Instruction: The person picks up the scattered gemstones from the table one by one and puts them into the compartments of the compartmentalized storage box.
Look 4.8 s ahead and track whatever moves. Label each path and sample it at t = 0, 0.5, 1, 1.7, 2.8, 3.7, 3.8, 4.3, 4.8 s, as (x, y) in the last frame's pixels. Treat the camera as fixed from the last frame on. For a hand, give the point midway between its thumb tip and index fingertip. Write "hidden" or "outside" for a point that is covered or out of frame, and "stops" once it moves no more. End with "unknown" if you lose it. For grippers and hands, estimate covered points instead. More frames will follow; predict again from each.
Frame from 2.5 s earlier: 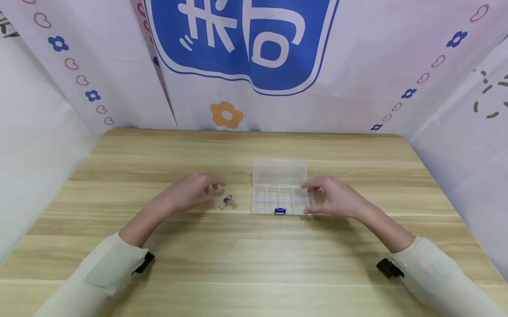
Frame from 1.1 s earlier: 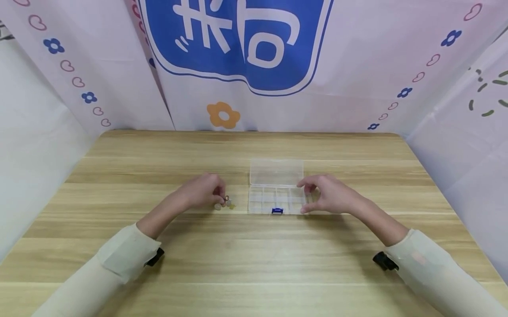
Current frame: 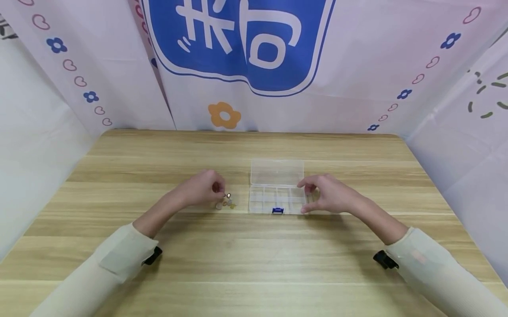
blue gemstone: hidden hidden (237, 191) (242, 188) (259, 186) (276, 184) (278, 184) (285, 184) (289, 184)
left hand: (214, 197) (222, 193) (230, 191) (235, 189) (251, 187) (269, 184) (271, 184) (278, 185) (282, 184)

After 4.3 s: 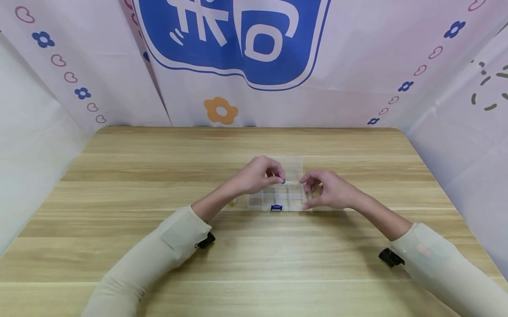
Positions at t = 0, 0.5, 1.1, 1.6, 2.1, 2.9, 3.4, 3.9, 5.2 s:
blue gemstone: (283, 181) (287, 182) (291, 184) (293, 185) (291, 192) stops
left hand: (276, 182) (280, 181) (285, 182) (286, 185) (286, 185) (266, 188) (243, 186) (224, 192) (210, 204)

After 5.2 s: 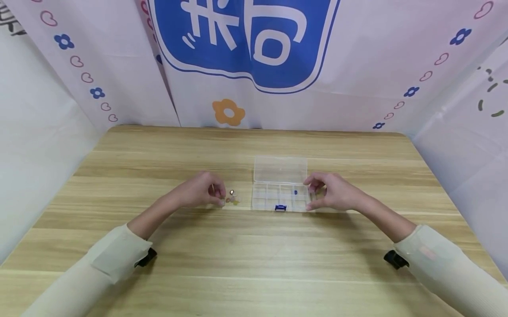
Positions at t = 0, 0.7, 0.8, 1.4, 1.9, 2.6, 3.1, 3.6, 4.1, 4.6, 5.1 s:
clear gemstone: (222, 203) (224, 202) (225, 201) (227, 197) (234, 193) (250, 188) (265, 185) (283, 183) (290, 185) (296, 191) (300, 195)
left hand: (216, 202) (218, 203) (218, 202) (219, 197) (227, 193) (242, 189) (258, 185) (275, 184) (282, 186) (289, 192) (292, 195)

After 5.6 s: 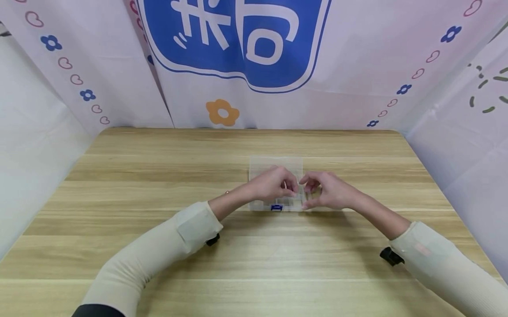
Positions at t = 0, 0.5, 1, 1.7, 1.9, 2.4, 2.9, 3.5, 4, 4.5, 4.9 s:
shiny silver gemstone: (227, 192) (227, 192) (227, 192) (227, 192) (227, 192) (227, 192) (227, 192) (228, 193) (238, 185) (252, 183) (262, 183)
left hand: (288, 195) (288, 196) (276, 194) (243, 188) (236, 188) (223, 190) (220, 194) (220, 194) (231, 186) (244, 184) (255, 185)

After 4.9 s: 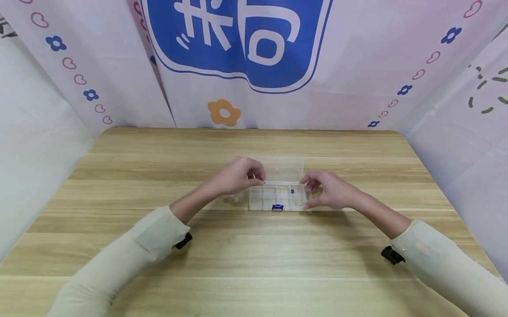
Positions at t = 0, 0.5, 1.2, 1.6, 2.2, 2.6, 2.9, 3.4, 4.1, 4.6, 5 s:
shiny silver gemstone: (264, 182) (273, 183) (283, 181) (286, 183) (286, 185) (285, 192) stops
left hand: (256, 184) (265, 183) (276, 182) (278, 184) (279, 185) (274, 185) (264, 184) (236, 186) (227, 196) (228, 197) (229, 189)

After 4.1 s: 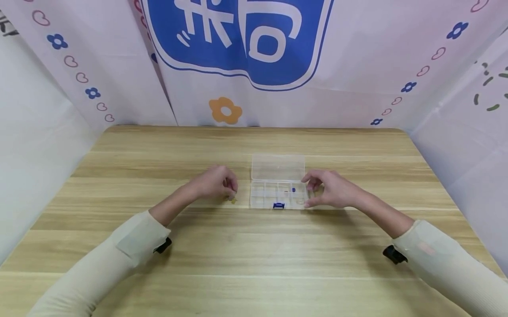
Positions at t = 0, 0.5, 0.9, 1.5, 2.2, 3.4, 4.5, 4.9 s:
pale pink gemstone: (233, 195) (235, 193) (237, 186) (250, 175) (267, 177) (287, 189) (288, 200) (288, 200)
left hand: (228, 194) (229, 195) (230, 187) (242, 175) (259, 178) (280, 188) (262, 186) (239, 184)

